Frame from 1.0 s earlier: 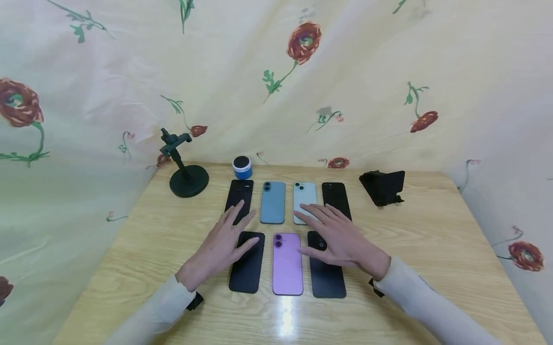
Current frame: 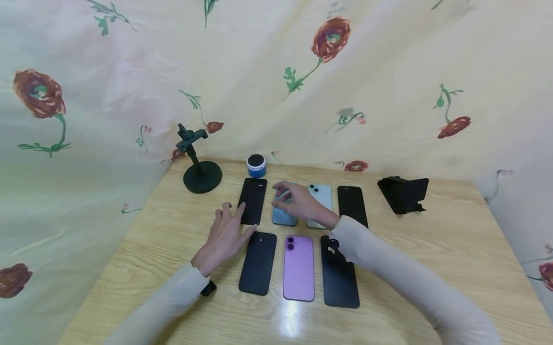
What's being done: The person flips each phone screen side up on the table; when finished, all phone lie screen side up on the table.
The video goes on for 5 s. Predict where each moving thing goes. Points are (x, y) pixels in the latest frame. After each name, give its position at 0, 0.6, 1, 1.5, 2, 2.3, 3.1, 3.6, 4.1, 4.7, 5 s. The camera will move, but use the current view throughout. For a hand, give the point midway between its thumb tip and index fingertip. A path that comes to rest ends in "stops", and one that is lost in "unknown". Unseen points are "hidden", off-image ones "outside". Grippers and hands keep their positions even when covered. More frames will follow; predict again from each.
left hand: (259, 214) (264, 211) (265, 212) (266, 212) (265, 211) (265, 210) (262, 207) (263, 206) (259, 204) (251, 200) (248, 201)
right hand: (282, 195) (274, 185) (273, 183) (272, 185) (272, 186) (272, 185) (273, 178) (271, 184) (269, 193) (267, 199) (266, 199)

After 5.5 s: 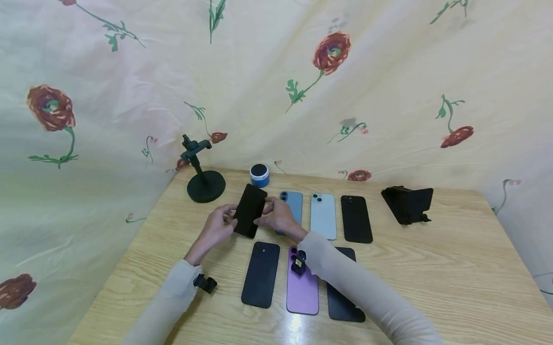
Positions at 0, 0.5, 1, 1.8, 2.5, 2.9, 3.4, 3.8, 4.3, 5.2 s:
left hand: (246, 213) (246, 214) (248, 215) (250, 216) (251, 215) (260, 212) (280, 212) (291, 216) (300, 218) (309, 223)
right hand: (270, 210) (270, 209) (272, 208) (273, 208) (287, 207) (301, 205) (306, 205) (311, 204) stops

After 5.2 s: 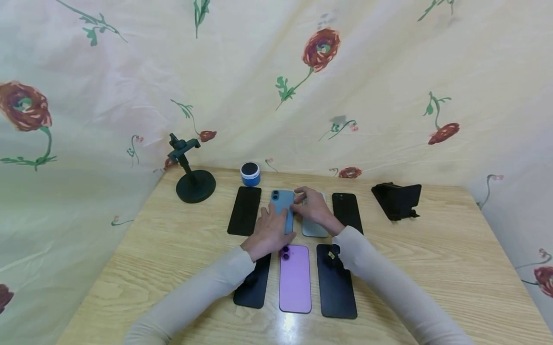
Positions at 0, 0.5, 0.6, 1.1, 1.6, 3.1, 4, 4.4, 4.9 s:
left hand: (300, 222) (299, 221) (298, 221) (297, 221) (295, 219) (297, 214) (292, 208) (283, 209) (278, 214)

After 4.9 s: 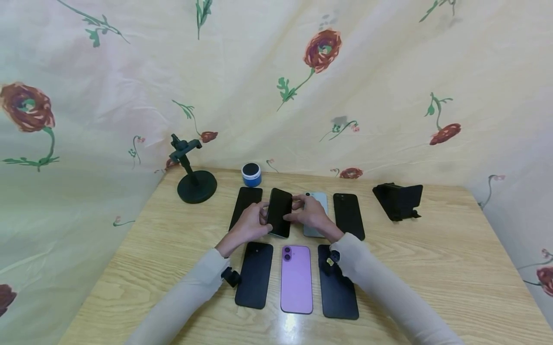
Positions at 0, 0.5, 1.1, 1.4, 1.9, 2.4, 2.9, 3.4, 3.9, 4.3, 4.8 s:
left hand: (279, 215) (280, 216) (279, 219) (278, 218) (282, 216) (301, 218) (322, 225) (331, 225) (334, 225) stops
right hand: (297, 207) (298, 206) (299, 207) (299, 208) (306, 209) (324, 211) (336, 209) (341, 203) (340, 196) stops

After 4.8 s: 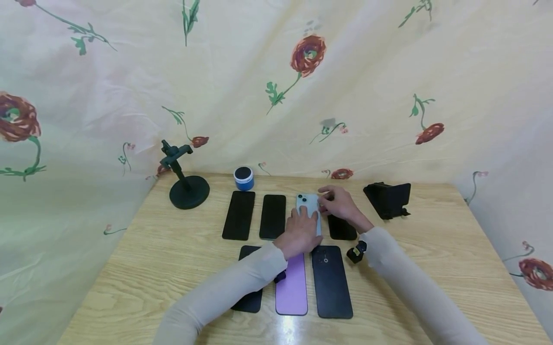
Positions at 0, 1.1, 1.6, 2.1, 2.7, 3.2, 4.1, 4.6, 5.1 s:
left hand: (328, 225) (325, 227) (327, 225) (328, 224) (328, 219) (327, 215) (315, 209) (307, 214) (304, 219)
right hand: (328, 195) (324, 200) (323, 200) (324, 199) (327, 195) (328, 195) (322, 209) (321, 213) (322, 215)

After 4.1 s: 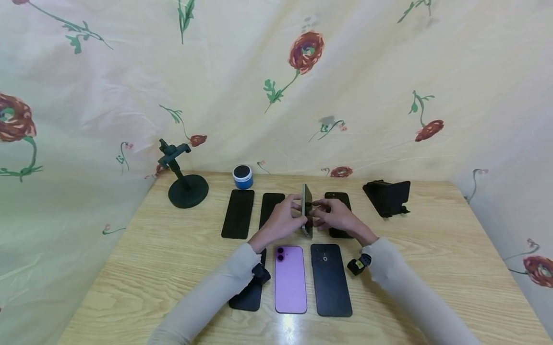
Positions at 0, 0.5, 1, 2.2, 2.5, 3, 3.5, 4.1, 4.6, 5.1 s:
left hand: (314, 207) (306, 212) (303, 217) (306, 224) (306, 224) (320, 218) (339, 220) (355, 227) (358, 225) (362, 224)
right hand: (321, 208) (321, 212) (321, 213) (325, 216) (325, 214) (336, 207) (350, 199) (357, 197) stops

